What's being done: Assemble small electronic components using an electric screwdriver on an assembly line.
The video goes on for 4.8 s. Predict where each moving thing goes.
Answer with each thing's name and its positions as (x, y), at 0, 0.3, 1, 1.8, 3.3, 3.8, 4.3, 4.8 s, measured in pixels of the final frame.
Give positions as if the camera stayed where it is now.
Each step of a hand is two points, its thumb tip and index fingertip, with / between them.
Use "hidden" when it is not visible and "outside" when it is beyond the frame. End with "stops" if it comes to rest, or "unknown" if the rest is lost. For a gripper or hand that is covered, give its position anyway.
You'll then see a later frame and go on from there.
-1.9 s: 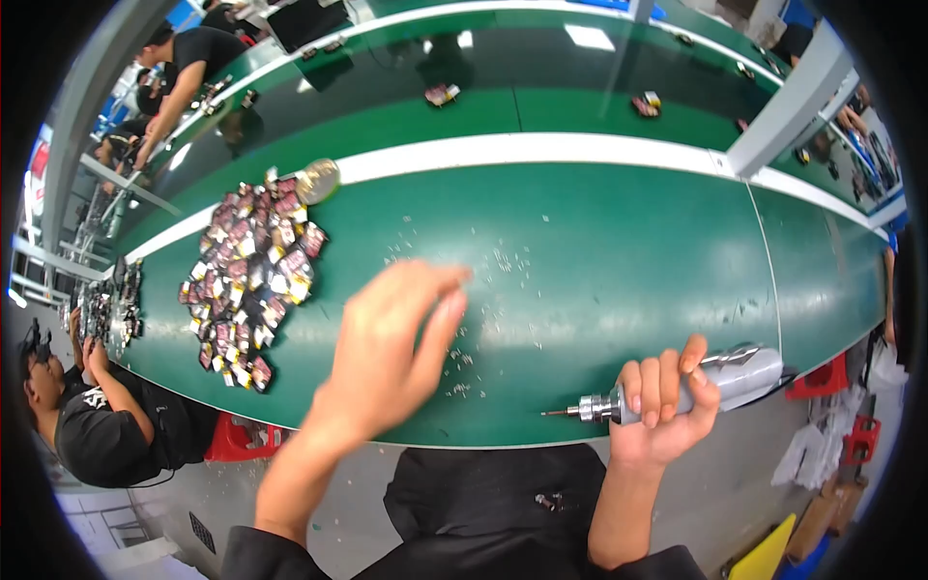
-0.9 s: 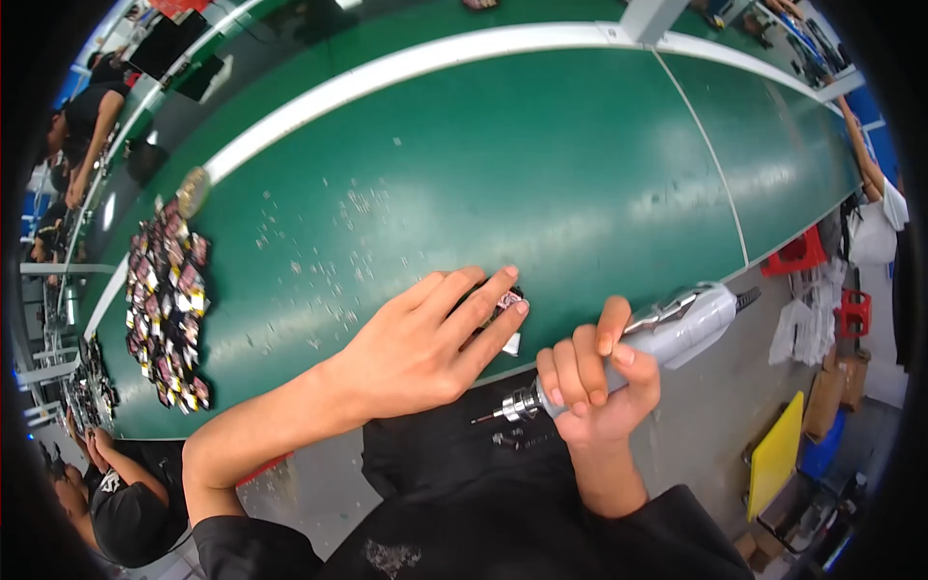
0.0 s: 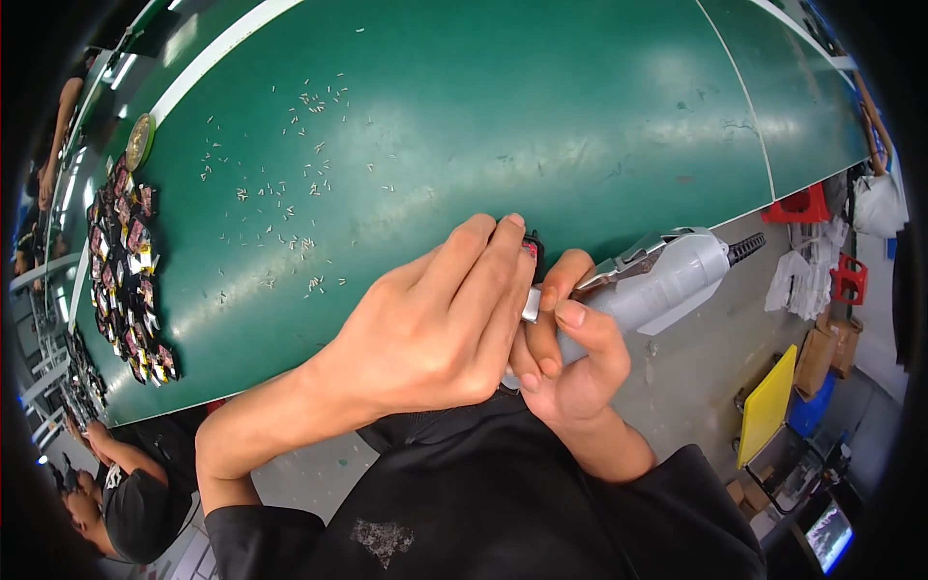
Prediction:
gray electric screwdriver: (616, 307) (689, 298) (688, 223) (773, 268) (618, 223) (644, 227) (653, 327) (621, 331)
small black and pink electronic component: (531, 265) (514, 257) (512, 253) (272, 382) hidden hidden hidden hidden
tiny silver screw: hidden hidden hidden hidden (209, 245) (270, 267) (371, 345) (399, 344)
left hand: (477, 289)/(508, 246) (466, 299)/(501, 248) (466, 295)/(500, 254) (335, 336)/(324, 290) (206, 261)/(201, 252) (264, 293)/(263, 284) (342, 336)/(382, 339) (379, 342)/(390, 338)
right hand: (573, 303)/(557, 297) (688, 300)/(668, 290) (755, 170)/(725, 174) (817, 289)/(801, 234) (632, 183)/(615, 181) (629, 200)/(612, 197) (828, 269)/(800, 227) (761, 277)/(728, 244)

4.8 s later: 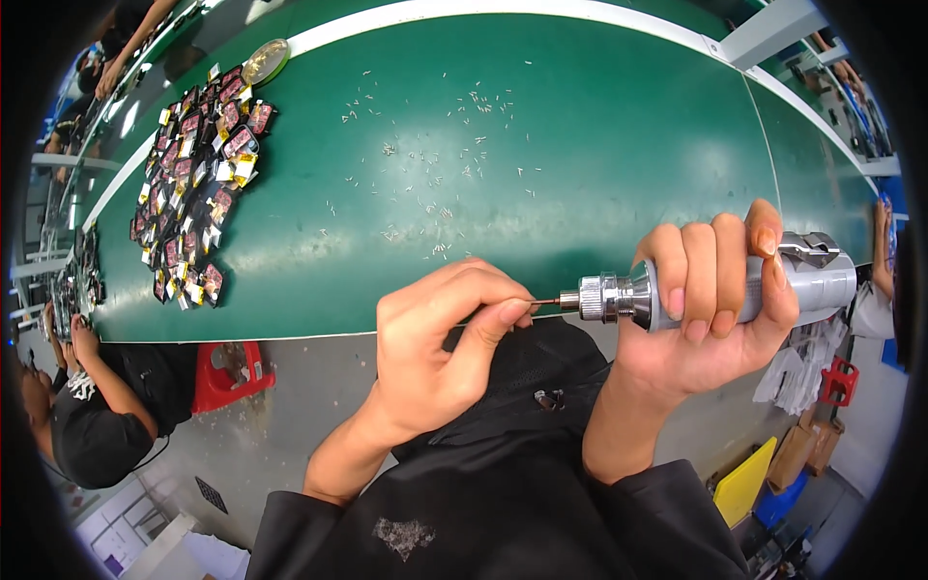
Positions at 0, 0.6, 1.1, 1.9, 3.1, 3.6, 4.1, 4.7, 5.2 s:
gray electric screwdriver: (718, 289) (712, 246) (694, 247) (690, 326) (747, 249) (750, 236) (783, 266) (699, 253) (700, 257)
small black and pink electronic component: outside outside outside (667, 231) (631, 258) (629, 257) (218, 150) hidden hidden
tiny silver screw: (532, 302) (552, 263) (537, 275) (558, 378) (636, 253) hidden hidden hidden hidden
left hand: (522, 294)/(518, 299) (438, 116)/(446, 105) outside (575, 262)/(611, 233) (571, 296)/(598, 266) (571, 300)/(603, 262) (298, 198)/(301, 148) (314, 239)/(318, 219) (323, 223)/(324, 216)
right hand: (784, 259)/(770, 244) (729, 223)/(719, 216) (692, 225)/(683, 227) (681, 317)/(671, 315) (792, 229)/(771, 229) (767, 212)/(749, 230) (798, 255)/(793, 245) (714, 231)/(707, 226) (717, 231)/(706, 227)

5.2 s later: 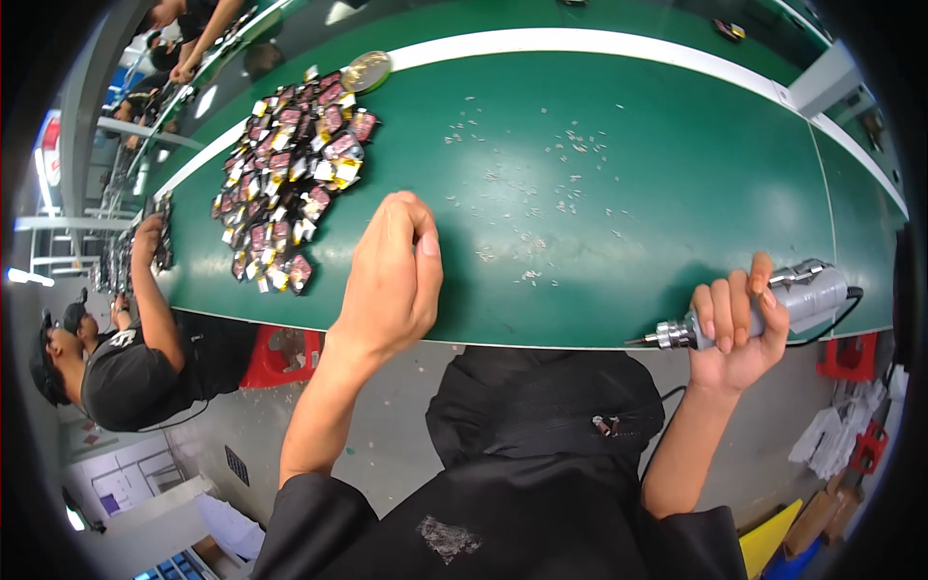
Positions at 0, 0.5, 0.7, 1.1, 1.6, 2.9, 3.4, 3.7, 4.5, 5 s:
gray electric screwdriver: (754, 312) (752, 347) (749, 347) (748, 358) (765, 338) (746, 362) (728, 368) (760, 364) (786, 315) (798, 304)
small black and pink electronic component: outside outside outside outside outside (744, 283) (739, 296) (727, 289) (717, 279) (398, 164)
tiny silver screw: hidden (594, 345) (591, 346) (599, 354) hidden (630, 386) hidden hidden hidden hidden
left hand: (422, 238)/(425, 232) (590, 344)/(594, 349) (586, 340)/(593, 349) (593, 345)/(593, 360) (606, 337)/(604, 345) (637, 308)/(681, 283) (636, 322)/(669, 299) (620, 329)/(666, 302) (625, 330)/(667, 305) (627, 345)/(661, 311)
right hand: (771, 289)/(762, 284) (810, 331)/(803, 316) (809, 329)/(801, 316) (807, 346)/(800, 327) (802, 316)/(798, 307) (749, 354)/(741, 351) (704, 356)/(696, 349) (765, 355)/(752, 349) (822, 292)/(802, 302) (786, 333)/(784, 317)

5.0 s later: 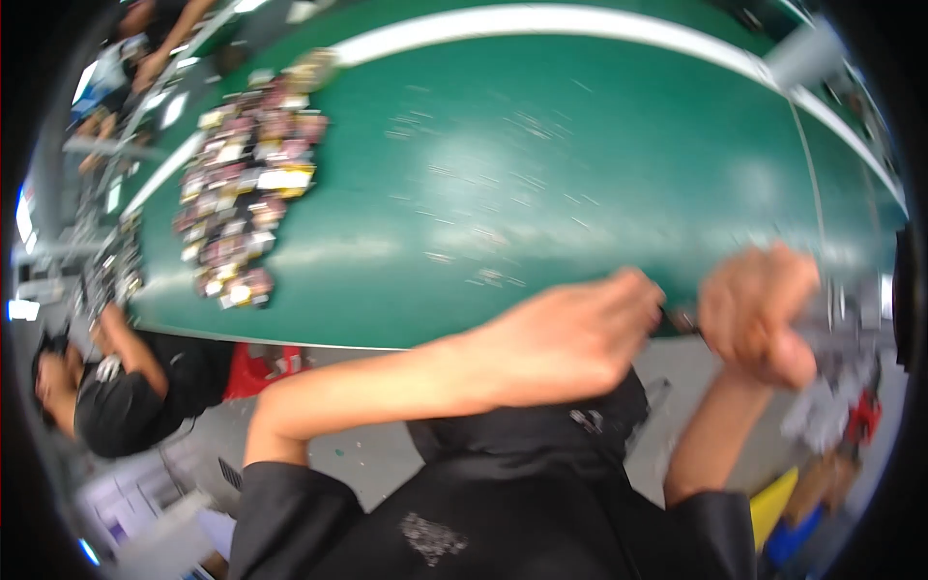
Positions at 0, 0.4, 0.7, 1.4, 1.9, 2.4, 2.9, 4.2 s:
gray electric screwdriver: (790, 312) (770, 295) (736, 300) (731, 309) (730, 355) (724, 363) (743, 323) (753, 338)
small black and pink electronic component: (400, 225) (202, 172) hidden hidden hidden hidden hidden hidden
small black and pink electronic component: outside outside outside outside outside outside outside (753, 274)
tiny silver screw: hidden hidden hidden hidden (554, 367) (562, 362) (579, 351) hidden
left hand: (606, 348)/(640, 312) (245, 190)/(230, 149) (334, 245)/(333, 215) (384, 275)/(383, 272) (544, 356)/(545, 358) (562, 359)/(550, 361) (573, 345)/(567, 349) (628, 275)/(678, 266)
right hand: (778, 344)/(775, 324) (791, 288)/(784, 280) (751, 277)/(745, 271) (756, 284)/(748, 278) (802, 335)/(793, 320) (790, 344)/(783, 325) (773, 308)/(764, 299) (730, 328)/(724, 325)

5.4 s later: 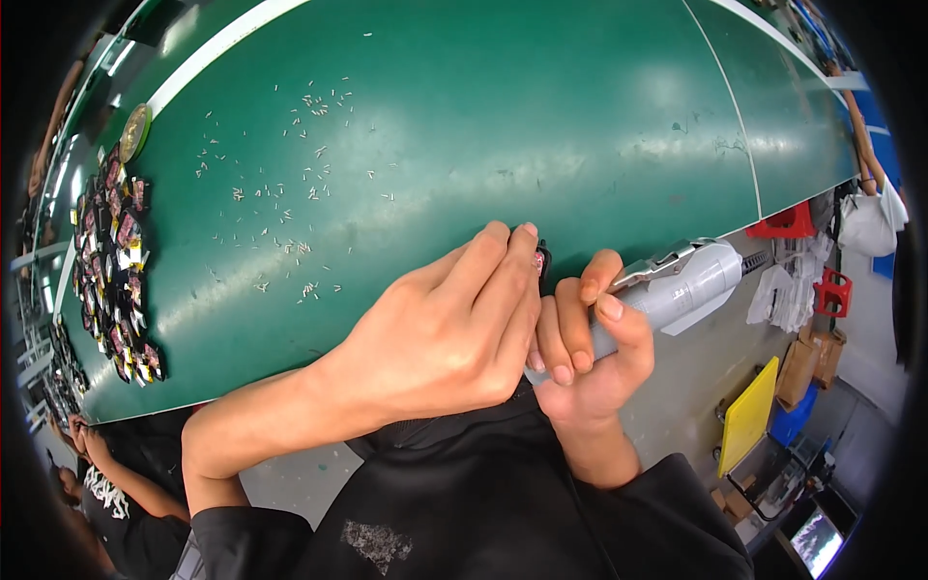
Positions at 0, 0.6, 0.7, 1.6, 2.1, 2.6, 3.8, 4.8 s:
gray electric screwdriver: (631, 312) (702, 231) (698, 230) (737, 267) (636, 232) (641, 221) (656, 253) (648, 265)
left hand: (490, 294)/(522, 252) (478, 304)/(512, 257) (479, 305)/(512, 257) (410, 347)/(408, 288) (165, 286)/(144, 262) (212, 263)/(205, 259) (420, 298)/(428, 298) (413, 309)/(411, 314)
right hand: (616, 294)/(596, 293) (773, 189)/(748, 177) (768, 186)/(741, 178) (758, 281)/(741, 223) (655, 188)/(640, 179) (649, 190)/(633, 186) (671, 196)/(659, 194) (688, 204)/(668, 191)

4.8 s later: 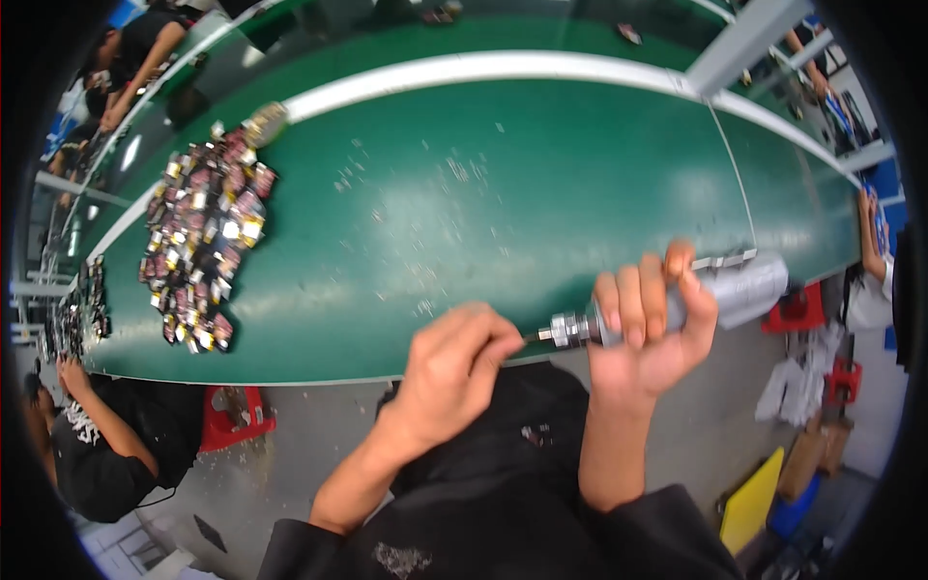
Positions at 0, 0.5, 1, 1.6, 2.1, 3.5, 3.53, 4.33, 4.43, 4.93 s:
gray electric screwdriver: (670, 307) (663, 280) (656, 280) (674, 336) (638, 367) (685, 277) (685, 279) (673, 284) (674, 283) (677, 294)
small black and pink electronic component: (439, 13) (439, 13) (424, 12) (605, 263) (599, 298) (588, 305) (585, 307) hidden hidden hidden
tiny silver screw: (523, 339) (525, 314) (519, 325) (548, 380) hidden hidden hidden hidden hidden hidden
left hand: (502, 337)/(503, 339) (395, 145)/(404, 144) (424, 31)/(402, 19) (534, 299)/(582, 259) (550, 324)/(572, 296) (546, 339)/(572, 305) (545, 339)/(572, 305) (201, 234)/(183, 202) (263, 248)/(258, 222) (328, 267)/(324, 266)
right hand: (694, 271)/(683, 263) (682, 251)/(668, 251) (660, 266)/(649, 264) (677, 323)/(664, 327) (608, 356)/(603, 351) (703, 252)/(692, 270) (701, 253)/(691, 271) (689, 257)/(679, 260) (688, 257)/(678, 257) (690, 264)/(682, 267)

